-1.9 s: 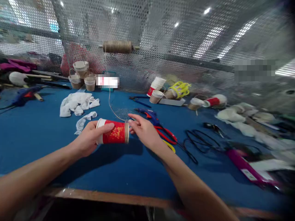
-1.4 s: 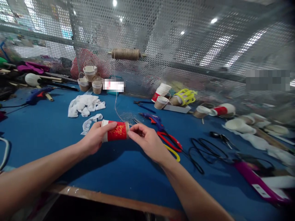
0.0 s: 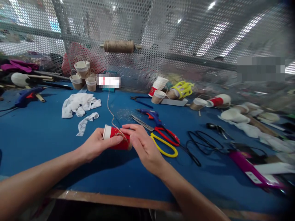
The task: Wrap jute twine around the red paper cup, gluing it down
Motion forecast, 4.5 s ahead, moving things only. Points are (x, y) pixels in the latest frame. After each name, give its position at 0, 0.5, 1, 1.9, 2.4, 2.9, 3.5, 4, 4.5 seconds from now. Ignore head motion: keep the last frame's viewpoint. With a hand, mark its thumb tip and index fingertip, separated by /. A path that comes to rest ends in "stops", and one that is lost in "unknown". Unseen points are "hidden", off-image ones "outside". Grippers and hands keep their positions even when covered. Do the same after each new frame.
red paper cup: (118, 138) (119, 141) (115, 136) (110, 129) (110, 128) (111, 129) stops
blue hot glue gun: (152, 115) (152, 115) (152, 115) (154, 110) (147, 128) (148, 136) (145, 138) stops
strand of jute twine: (111, 113) (110, 109) (107, 104) (103, 102) (103, 104) stops
left hand: (124, 137)/(123, 141) (123, 136)/(122, 141) (118, 130)/(118, 136) (113, 124)/(114, 127) (113, 122)/(113, 126) (114, 126)/(113, 130) stops
right hand: (131, 136)/(119, 131) (134, 134)/(121, 133) (143, 120)/(144, 125) (155, 118)/(157, 116) (139, 134)/(140, 136) (142, 140)/(143, 141) (140, 143)/(143, 147) (141, 142)/(143, 146) (142, 145)/(144, 149)

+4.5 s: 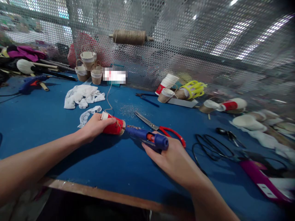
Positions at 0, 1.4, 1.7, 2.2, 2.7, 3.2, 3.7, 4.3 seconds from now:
blue hot glue gun: (148, 138) (154, 138) (156, 137) (156, 139) (155, 139) (155, 139) (154, 140) (159, 137)
right hand: (146, 143)/(148, 148) (148, 142)/(149, 145) (149, 142)/(150, 144) (150, 143)/(152, 146) (149, 144)/(151, 146) (149, 144)/(151, 146) (149, 146)/(149, 147) (152, 142)/(153, 144)

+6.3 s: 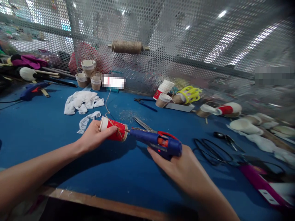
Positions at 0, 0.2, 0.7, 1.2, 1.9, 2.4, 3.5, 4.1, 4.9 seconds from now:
red paper cup: (114, 130) (115, 131) (115, 130) (114, 130) (120, 141) (123, 153) (118, 144) (118, 141) (117, 141)
blue hot glue gun: (158, 142) (158, 141) (168, 118) (154, 114) (160, 120) stops
strand of jute twine: (106, 104) (108, 105) (108, 102) (109, 101) (110, 109) (116, 112) (126, 115) (127, 113) (125, 112)
left hand: (118, 128)/(119, 132) (119, 131)/(119, 135) (118, 131)/(117, 135) (118, 128)/(119, 132) (122, 142)/(118, 150) (126, 158)/(111, 165) (124, 141)/(121, 147) (123, 139)/(122, 143) (121, 143)/(116, 148)
right hand: (148, 147)/(150, 149) (149, 145)/(150, 148) (160, 121)/(161, 126) (157, 113)/(158, 116) (122, 127)/(122, 129) (123, 136)/(116, 135) (132, 133)/(133, 132) (133, 129)/(134, 133) (129, 132)/(132, 134)

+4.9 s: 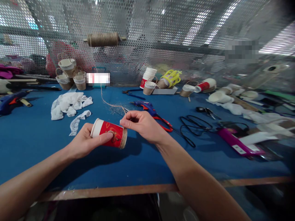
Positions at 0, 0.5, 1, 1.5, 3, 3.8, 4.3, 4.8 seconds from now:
red paper cup: (110, 134) (110, 134) (103, 124) (104, 126) (103, 125) (107, 124) (107, 124) (110, 132)
strand of jute twine: (112, 106) (112, 105) (98, 107) (96, 105) (94, 104) (99, 103) (97, 103) (95, 105)
left hand: (113, 135)/(110, 141) (112, 138)/(104, 147) (107, 117)/(108, 118) (108, 118)/(110, 120) (107, 117)/(108, 119) (111, 123)/(113, 125) (110, 123)/(112, 122) (113, 127)/(113, 133)
right hand: (119, 123)/(123, 124) (119, 123)/(124, 124) (118, 119)/(120, 121) (117, 128)/(116, 128) (117, 129)/(116, 129) (120, 121)/(121, 124) (123, 115)/(121, 115) (118, 123)/(104, 123)

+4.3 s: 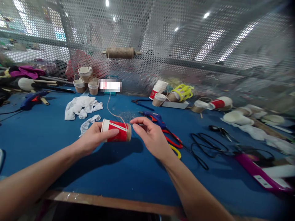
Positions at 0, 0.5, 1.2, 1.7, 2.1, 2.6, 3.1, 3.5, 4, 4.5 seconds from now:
red paper cup: (117, 131) (118, 140) (118, 139) (116, 134) (112, 130) stops
blue hot glue gun: (155, 118) (155, 118) (154, 115) (162, 108) (153, 129) (153, 138) (152, 140) (152, 140) (153, 140) (154, 139)
strand of jute twine: (109, 110) (108, 111) (105, 107) stops
left hand: (120, 130)/(122, 130) (122, 135)/(122, 141) (121, 136)/(120, 141) (118, 131)/(119, 136) (117, 123)/(116, 126) (116, 123)/(117, 127) (116, 123)/(118, 128) (116, 124)/(118, 128) stops
right hand: (134, 124)/(131, 124) (128, 132)/(114, 130) (152, 117)/(153, 118) (156, 120)/(156, 120) (146, 139)/(144, 141) (145, 144)/(145, 142) (145, 146)/(150, 150) (146, 146)/(148, 149) (145, 146)/(149, 150) (146, 144)/(148, 147)

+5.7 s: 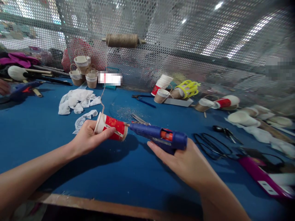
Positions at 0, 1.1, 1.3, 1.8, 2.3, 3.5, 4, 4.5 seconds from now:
red paper cup: (112, 127) (110, 125) (110, 125) (110, 124) (112, 128) (118, 138) (118, 140) (118, 145)
blue hot glue gun: (161, 136) (155, 144) (158, 141) (161, 139) (162, 135) (163, 118) hidden hidden
strand of jute twine: (102, 99) (100, 99) (100, 98) (101, 98) (103, 98) (105, 101) (141, 98) (147, 98)
left hand: (115, 130)/(116, 136) (113, 122)/(116, 126) (113, 122)/(115, 127) (113, 123)/(115, 128) (115, 131)/(113, 140) (120, 141)/(110, 152) (123, 142)/(119, 145) (124, 141)/(121, 145)
right hand: (149, 141)/(152, 146) (147, 149)/(149, 151) (147, 147)/(149, 149) (148, 144)/(149, 146) (149, 141)/(153, 148) unknown

